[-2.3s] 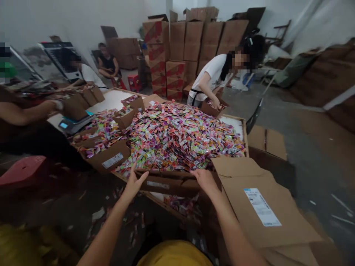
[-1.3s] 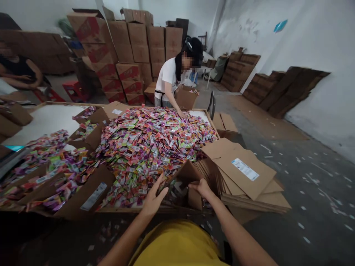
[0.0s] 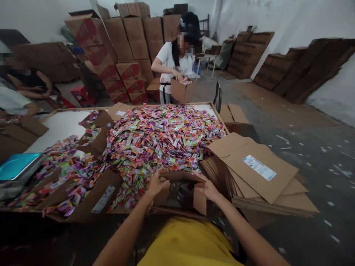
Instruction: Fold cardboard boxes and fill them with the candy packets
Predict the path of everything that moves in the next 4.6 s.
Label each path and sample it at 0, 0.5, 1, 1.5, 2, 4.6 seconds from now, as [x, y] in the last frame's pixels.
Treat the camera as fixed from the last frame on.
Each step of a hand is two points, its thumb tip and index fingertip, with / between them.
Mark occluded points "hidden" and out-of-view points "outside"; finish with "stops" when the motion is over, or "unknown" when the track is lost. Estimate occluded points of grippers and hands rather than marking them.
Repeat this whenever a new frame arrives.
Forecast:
brown cardboard box with label: [181, 192] [178, 202] [179, 194] [179, 203] [181, 198] [163, 183]
left hand: [171, 185]/[168, 168] [159, 189]/[161, 193] [169, 223]/[166, 188] [172, 202]/[167, 190] [183, 223]/[185, 186] [162, 188]/[141, 174]
right hand: [197, 188]/[192, 175] [202, 192]/[190, 188] [192, 212]/[191, 186] [196, 195]/[193, 196] [191, 187]/[187, 180] unknown

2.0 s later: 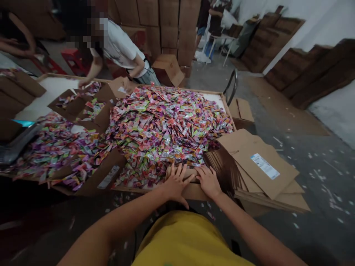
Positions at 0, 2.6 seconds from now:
brown cardboard box with label: [187, 185] [171, 169]
left hand: [189, 207]/[194, 175] [171, 174]/[150, 158]

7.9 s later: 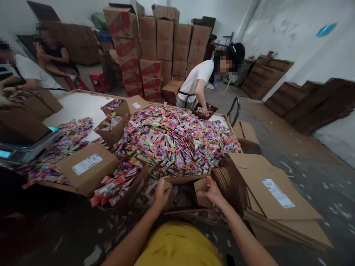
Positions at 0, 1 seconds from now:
right hand: [199, 193]/[205, 175] [188, 199]/[193, 175]

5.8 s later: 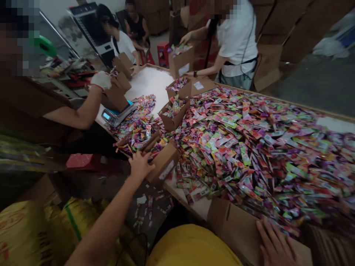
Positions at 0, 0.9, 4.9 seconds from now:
brown cardboard box with label: [157, 160] [162, 169] [162, 169]
left hand: [152, 165]/[149, 154] [235, 226]/[237, 202] [233, 213]/[222, 180]

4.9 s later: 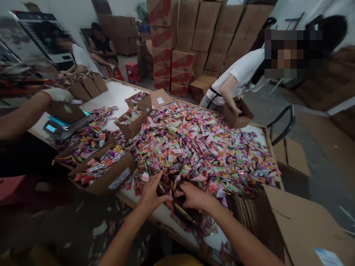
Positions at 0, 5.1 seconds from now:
brown cardboard box with label: [180, 207] [122, 188]
brown cardboard box with label: [313, 233] [189, 227]
left hand: [171, 196]/[163, 170] [161, 185]/[154, 175]
right hand: [184, 200]/[177, 188] [226, 228]/[221, 220]

